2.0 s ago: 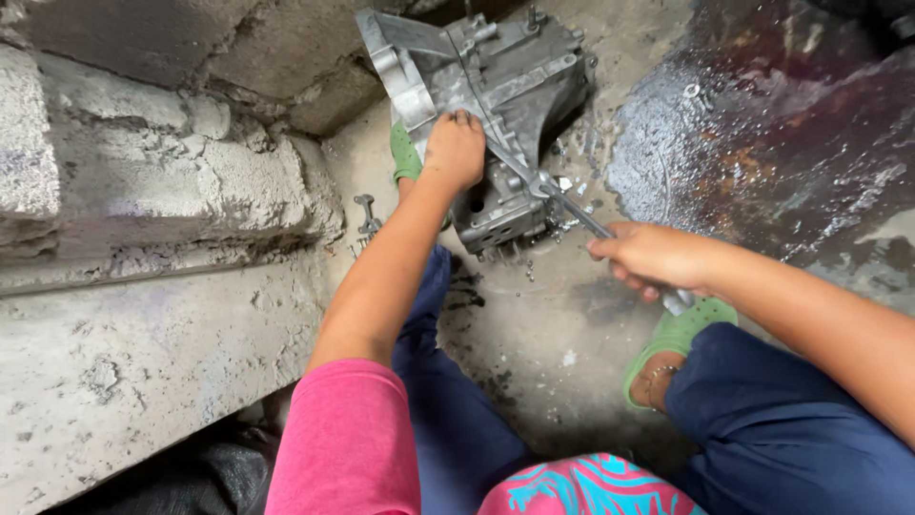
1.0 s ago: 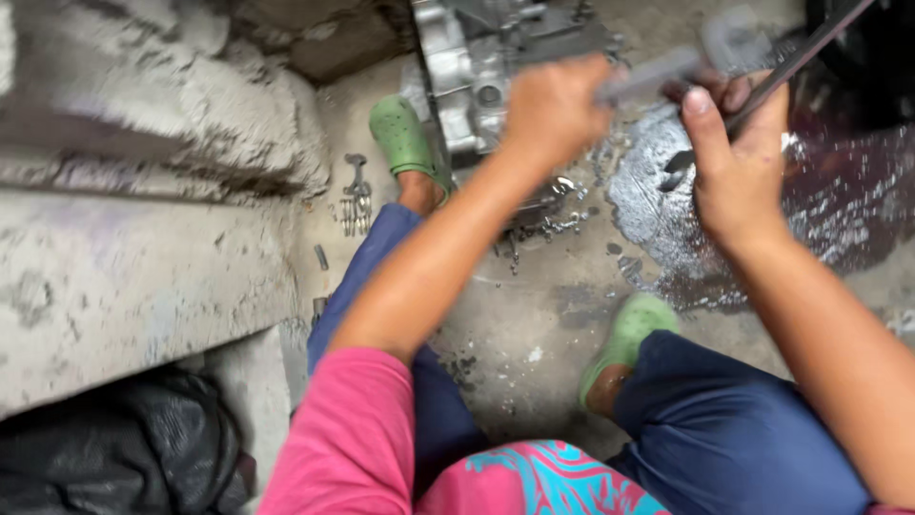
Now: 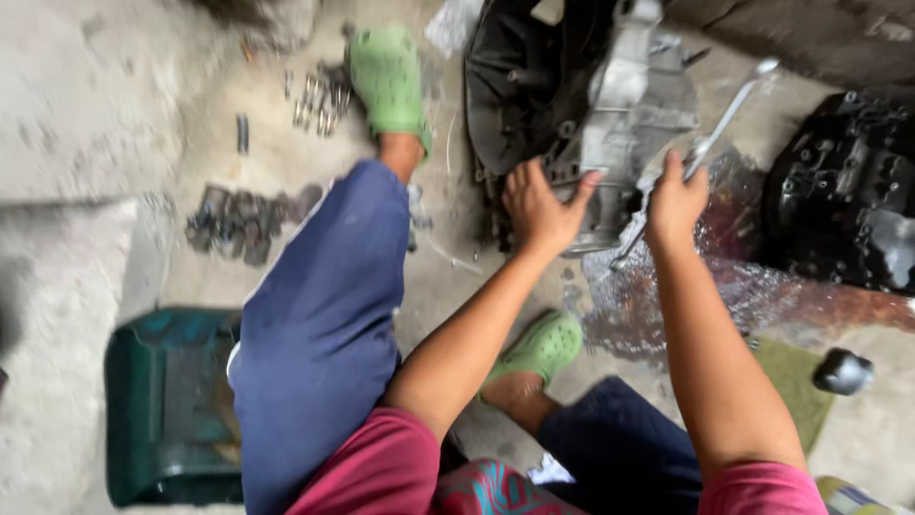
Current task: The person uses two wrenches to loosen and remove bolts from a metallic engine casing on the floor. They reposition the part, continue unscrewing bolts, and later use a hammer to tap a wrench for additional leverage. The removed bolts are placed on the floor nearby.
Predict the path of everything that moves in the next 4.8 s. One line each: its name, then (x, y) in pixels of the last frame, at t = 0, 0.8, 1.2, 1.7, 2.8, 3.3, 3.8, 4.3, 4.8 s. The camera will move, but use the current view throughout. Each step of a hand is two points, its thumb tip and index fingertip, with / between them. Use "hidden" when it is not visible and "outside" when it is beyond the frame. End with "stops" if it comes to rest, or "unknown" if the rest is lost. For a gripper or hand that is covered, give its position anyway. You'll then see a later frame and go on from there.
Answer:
silver metal engine casing: (586, 114) (588, 160) (603, 194) (626, 193) (628, 161) (621, 157) stops
silver combination wrench: (646, 226) hidden hidden hidden (640, 254) (610, 240) (610, 253) (614, 256) (629, 268)
long silver combination wrench: (708, 143) (744, 225) (731, 279) (708, 234) (603, 200) (653, 225) (661, 285) (674, 288) (690, 304)
left hand: (604, 171)/(538, 151) (677, 292)/(596, 248) (662, 307)/(596, 262) (638, 104)/(602, 52) (627, 277)/(638, 242) (602, 255)/(600, 222) (604, 277)/(613, 225) (614, 289)/(633, 239) (631, 307)/(643, 280)
right hand: (673, 137)/(672, 151) (708, 217)/(713, 221) (708, 248)/(705, 253) (694, 236)/(694, 231) (591, 216)/(602, 213) (647, 235)/(656, 228) (629, 285)/(628, 297) (638, 288)/(643, 302) (653, 296)/(658, 312)

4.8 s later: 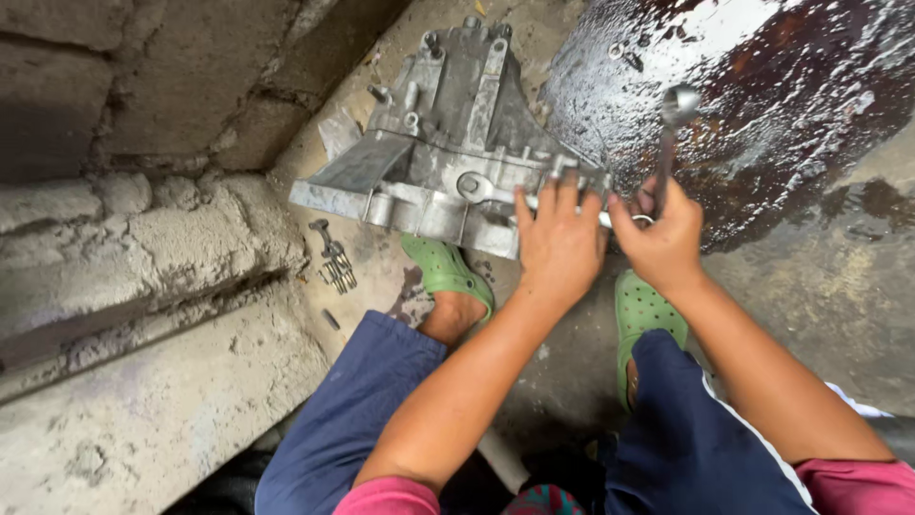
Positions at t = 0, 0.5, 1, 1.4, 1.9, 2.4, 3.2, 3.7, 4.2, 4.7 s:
silver combination wrench: (555, 205) (564, 198) (567, 197) (571, 197) (548, 199) (546, 211) (540, 216) (543, 189) (550, 196) (555, 182)
long silver combination wrench: (666, 160) (671, 166) (806, 118) (724, 157) (656, 154) (652, 177) (650, 203) (679, 126) (673, 157) (683, 118)
left hand: (599, 229)/(586, 195) (609, 220)/(598, 207) (634, 141)/(650, 148) (552, 197)/(560, 179) (596, 260)/(577, 226) (593, 238)/(572, 208) (585, 237)/(565, 216) (585, 206)/(566, 194) (587, 214)/(576, 201) (598, 186)/(587, 177)
right hand: (612, 198)/(638, 204) (618, 209)/(635, 226) (716, 151)/(720, 172) (641, 207)/(681, 212) (606, 204)/(635, 202) (606, 218)/(631, 223) (596, 230)/(621, 240) (620, 172)/(647, 179) (611, 195)/(641, 188) (628, 161)/(653, 155)

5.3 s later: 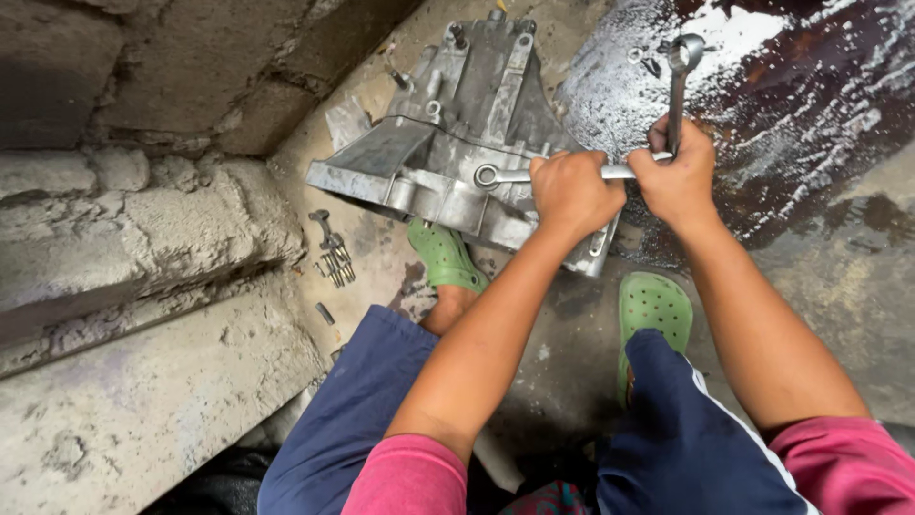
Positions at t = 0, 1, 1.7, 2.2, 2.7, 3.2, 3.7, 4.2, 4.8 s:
silver combination wrench: (572, 173) (515, 206) (498, 217) (488, 214) (475, 218) (488, 204) (496, 204) (504, 202) (513, 176)
long silver combination wrench: (675, 112) (602, 180) (573, 203) (554, 197) (527, 205) (552, 168) (569, 175) (566, 170) (611, 139)
left hand: (612, 179)/(605, 164) (543, 235)/(538, 218) (522, 218)/(501, 197) (510, 213)/(493, 197) (497, 235)/(481, 208) (518, 207)/(492, 188) (530, 204)/(504, 189) (526, 229)/(466, 169) (533, 190)/(464, 159)
right hand: (639, 148)/(655, 146) (564, 215)/(578, 211) (543, 237)/(550, 230) (525, 233)/(537, 228) (499, 243)/(504, 231) (520, 210)/(532, 205) (537, 215)/(550, 212) (545, 211)/(558, 205) (562, 174)/(581, 166)

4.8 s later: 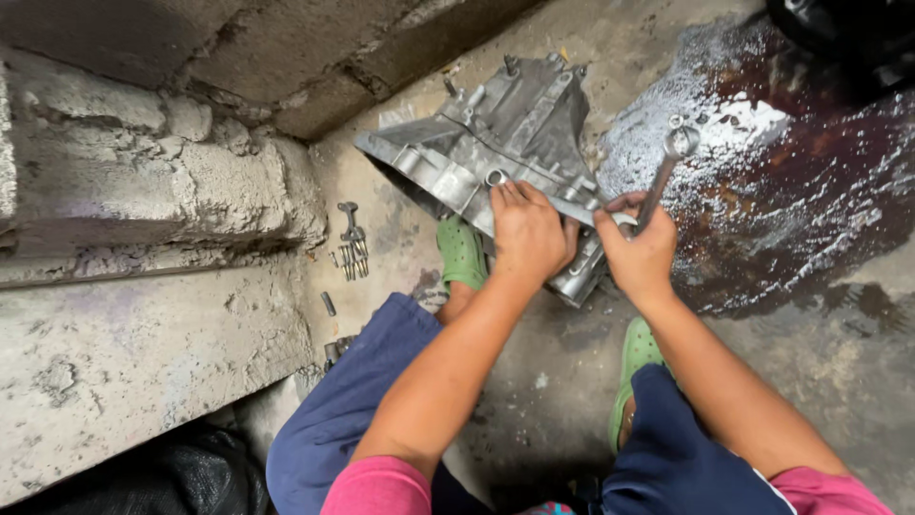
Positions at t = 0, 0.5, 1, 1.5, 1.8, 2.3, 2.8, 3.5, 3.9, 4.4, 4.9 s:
silver combination wrench: (560, 205) (570, 187) (569, 184) (565, 184) (563, 184) (563, 180) (562, 175) (581, 167) (585, 163) stops
long silver combination wrench: (656, 189) (657, 148) (652, 138) (643, 141) (645, 148) (643, 137) (644, 128) (784, 163) (754, 196) (753, 204) (829, 159)
left hand: (575, 220)/(518, 180) (580, 198)/(527, 178) (580, 190)/(549, 189) (576, 190)/(544, 189) (578, 193)/(547, 188) (579, 186)/(540, 180) (611, 186)/(600, 172) (631, 148)/(613, 167) (634, 151)/(626, 159) (633, 167)/(639, 151) (636, 166)/(643, 152)
right hand: (607, 211)/(624, 207) (614, 167)/(633, 182) (615, 155)/(636, 176) (610, 154)/(630, 180) (614, 158)/(631, 183) (611, 140)/(628, 169) (614, 134)/(628, 160) (749, 166)/(766, 161) (722, 187)/(741, 191) (712, 196)/(739, 203) (764, 141)/(804, 148)

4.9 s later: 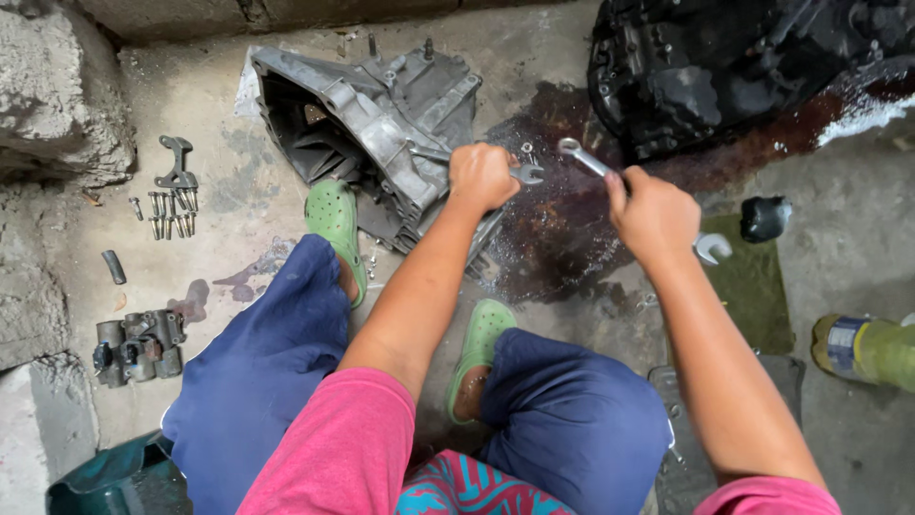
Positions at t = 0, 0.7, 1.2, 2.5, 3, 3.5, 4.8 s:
silver combination wrench: (475, 163) (478, 164) (475, 165) (452, 170) (448, 186) (449, 188) (462, 165)
long silver combination wrench: (639, 196) (615, 195) (625, 205) (600, 235) (572, 283) (572, 283) (606, 215)
left hand: (510, 176)/(515, 167) (511, 177)/(513, 167) (510, 175)/(511, 167) (480, 185)/(488, 177) (471, 218)/(476, 206) (470, 224)/(476, 213) (494, 185)/(489, 176)
right hand: (609, 175)/(626, 187) (568, 208)/(590, 190) (633, 197)/(656, 205) (588, 243)/(608, 245) (574, 299)/(580, 287) (572, 296)/(579, 286) (606, 227)/(625, 222)

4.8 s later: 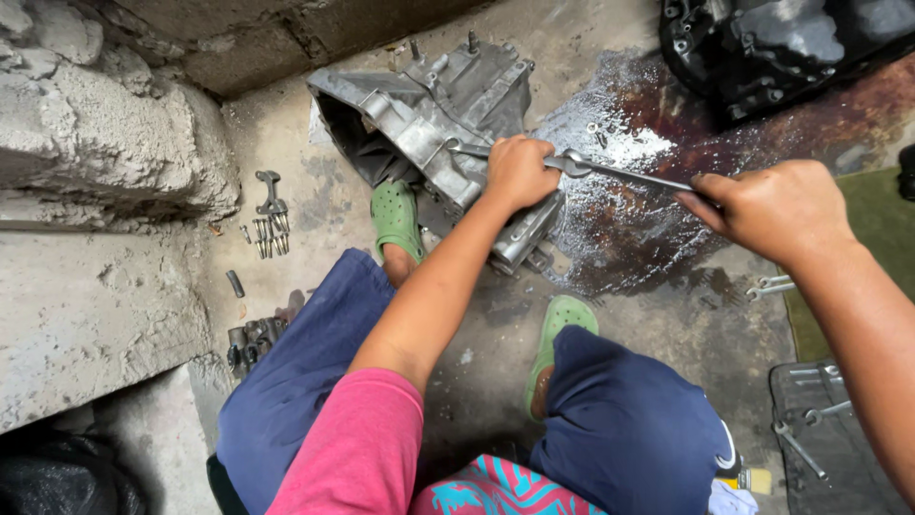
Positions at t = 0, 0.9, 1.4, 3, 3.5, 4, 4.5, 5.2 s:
silver metal engine casing: (440, 140) (441, 143) (444, 132) hidden (448, 118) (451, 113) (469, 118) (467, 102)
silver combination wrench: (515, 156) (511, 152) (514, 144) hidden (499, 115) (530, 141) (558, 148) (454, 125)
long silver combination wrench: (683, 187) (676, 176) (678, 162) hidden (646, 149) (627, 201) (602, 231) (703, 364)
left hand: (551, 172)/(545, 162) (505, 166)/(468, 161) (503, 174)/(464, 147) unknown
right hand: (684, 202)/(710, 192) (681, 184)/(720, 181) (678, 176)/(720, 166) unknown

